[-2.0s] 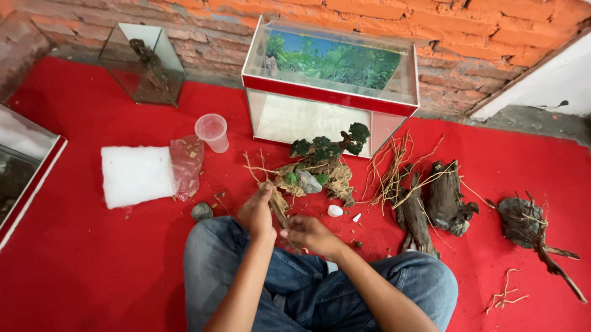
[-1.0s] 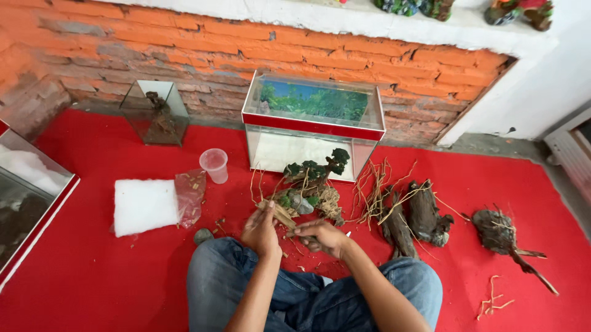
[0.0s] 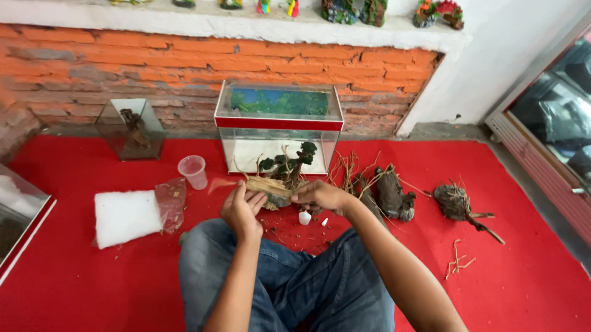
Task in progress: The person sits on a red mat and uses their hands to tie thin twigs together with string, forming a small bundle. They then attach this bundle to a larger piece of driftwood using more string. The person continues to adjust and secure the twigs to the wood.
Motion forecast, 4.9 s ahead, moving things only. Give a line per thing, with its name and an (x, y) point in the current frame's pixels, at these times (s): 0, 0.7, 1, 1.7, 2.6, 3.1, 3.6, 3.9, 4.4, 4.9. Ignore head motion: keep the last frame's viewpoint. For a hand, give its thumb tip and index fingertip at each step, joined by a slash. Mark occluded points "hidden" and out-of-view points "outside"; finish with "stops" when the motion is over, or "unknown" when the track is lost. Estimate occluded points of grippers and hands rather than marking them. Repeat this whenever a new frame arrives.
light driftwood piece with thin twigs attached: (274, 190) (272, 188) (272, 188) (272, 191) (258, 203) stops
left hand: (240, 180)/(243, 184) (271, 216)/(272, 215) (256, 222)/(259, 224) (272, 227)/(270, 228) (265, 211)/(264, 207) (263, 207)/(262, 203) stops
right hand: (292, 197)/(291, 202) (280, 198)/(276, 202) (279, 199)/(270, 201) (279, 202)/(276, 208) (277, 208)/(273, 204) (297, 196)/(290, 185) (294, 196)/(288, 186) (292, 196)/(285, 187) (293, 194)/(286, 185) (288, 197)/(280, 189)

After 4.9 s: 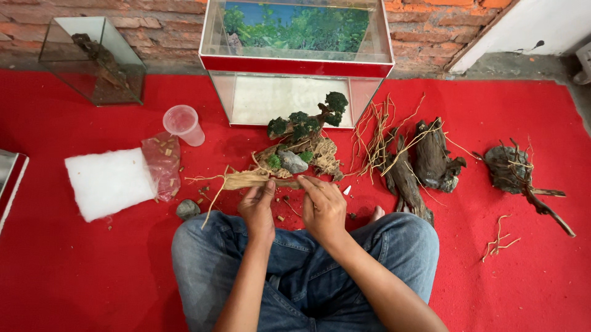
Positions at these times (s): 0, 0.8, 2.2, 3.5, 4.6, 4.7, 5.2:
light driftwood piece with thin twigs attached: (266, 182) (263, 181) (275, 212) (285, 217) (305, 194) (306, 193) (292, 196)
left hand: (274, 182)/(270, 177) (269, 180)/(261, 181) (274, 211)/(293, 191) (290, 217)/(298, 196) (286, 205)/(292, 193) (293, 223)/(289, 196) (285, 200)/(271, 195)
right hand: (309, 188)/(298, 179) (304, 193)/(303, 175) (293, 199)/(296, 184) (288, 214)/(286, 207) (311, 189)/(312, 186) (311, 188)/(315, 186) (296, 195)/(302, 192)

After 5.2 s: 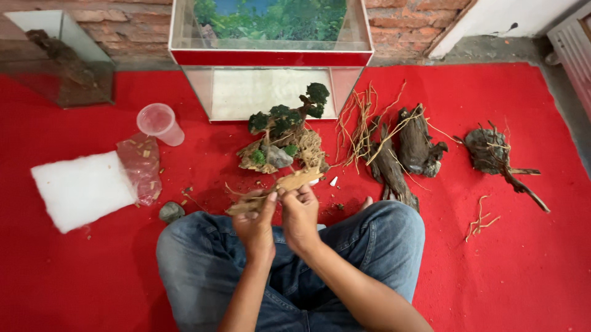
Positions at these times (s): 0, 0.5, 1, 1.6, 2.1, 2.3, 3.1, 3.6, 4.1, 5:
light driftwood piece with thin twigs attached: (275, 191) (241, 186) (190, 213) (180, 186) (187, 181) (186, 182) (173, 184) (164, 185) (146, 197) (233, 188)
small thin twig: hidden (281, 201) (281, 201) hidden hidden hidden (258, 186) (238, 176) (237, 182) (229, 192)
left hand: (268, 196)/(254, 192) (226, 196)/(211, 201) (203, 226)/(185, 230) (201, 199)/(183, 208) (201, 198)/(184, 206) (202, 198)/(185, 207) (195, 199)/(178, 209) (193, 198)/(176, 208) (200, 201)/(188, 211) (247, 196)/(248, 186)
right hand: (279, 190)/(286, 186) (235, 199)/(242, 193) (288, 201)/(285, 197) (273, 212)/(279, 207) (266, 218)/(275, 214) (266, 214)/(275, 212) (264, 198)/(266, 196) (250, 177)/(247, 179) (249, 183)/(247, 180) (242, 197)/(241, 193)

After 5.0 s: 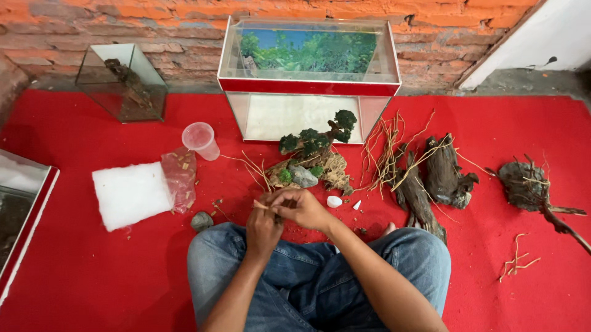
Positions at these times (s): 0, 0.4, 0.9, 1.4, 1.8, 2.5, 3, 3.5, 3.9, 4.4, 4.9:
light driftwood piece with thin twigs attached: (269, 201) (269, 208) (272, 218) (277, 220) (283, 218) (246, 206) stops
small thin twig: (262, 206) (261, 217) (296, 181) (315, 175) (307, 191) (297, 202) (290, 208) stops
left hand: (275, 213)/(276, 204) (275, 213)/(278, 205) (289, 226)/(274, 215) (295, 227)/(291, 218) (292, 228)/(291, 226) (291, 207)/(294, 200) (288, 211)/(287, 207) stops
right hand: (271, 212)/(270, 209) (269, 223)/(267, 219) (303, 189)/(301, 188) (321, 177)/(317, 175) (308, 200)/(305, 197) (302, 204)/(299, 204) (291, 209)/(289, 207) (289, 211)/(289, 209) (287, 209)/(286, 210) (293, 205)/(293, 204) (313, 202)/(314, 201)

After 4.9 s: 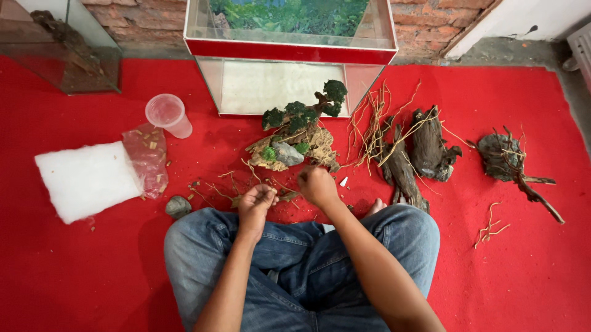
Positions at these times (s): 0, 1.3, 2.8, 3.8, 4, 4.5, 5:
light driftwood piece with thin twigs attached: (268, 198) (268, 198) (268, 198) (281, 208) (278, 202) (259, 206) (239, 201)
left hand: (273, 192)/(270, 190) (274, 192)/(275, 188) (254, 189)/(261, 187) (250, 221)/(259, 219) (259, 222)/(257, 215) (240, 192)/(237, 186) (230, 186)/(239, 173)
right hand: (299, 180)/(300, 179) (279, 192)/(281, 191) (279, 187)/(280, 186) (273, 208)/(276, 208) (272, 202)/(273, 202) (264, 207)/(268, 212) (265, 210)/(264, 209)

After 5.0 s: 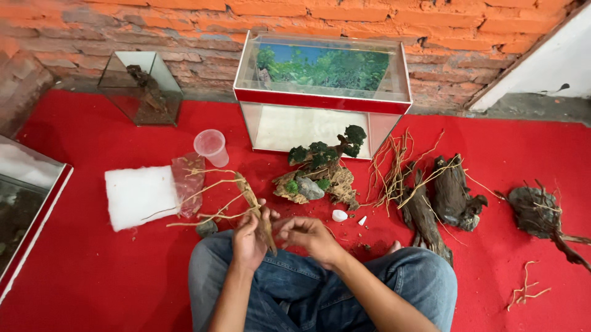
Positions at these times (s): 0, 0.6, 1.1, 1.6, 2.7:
light driftwood piece with thin twigs attached: (257, 212) (288, 194) (287, 196) (278, 203) (293, 212)
left hand: (254, 212)/(264, 201) (279, 215)/(283, 198) (289, 210)/(293, 199) (278, 218)/(281, 209) (295, 228)/(297, 215)
right hand: (282, 236)/(282, 235) (292, 225)/(292, 219) (288, 228)/(288, 223) (294, 216)/(293, 215) (297, 211)/(298, 212)

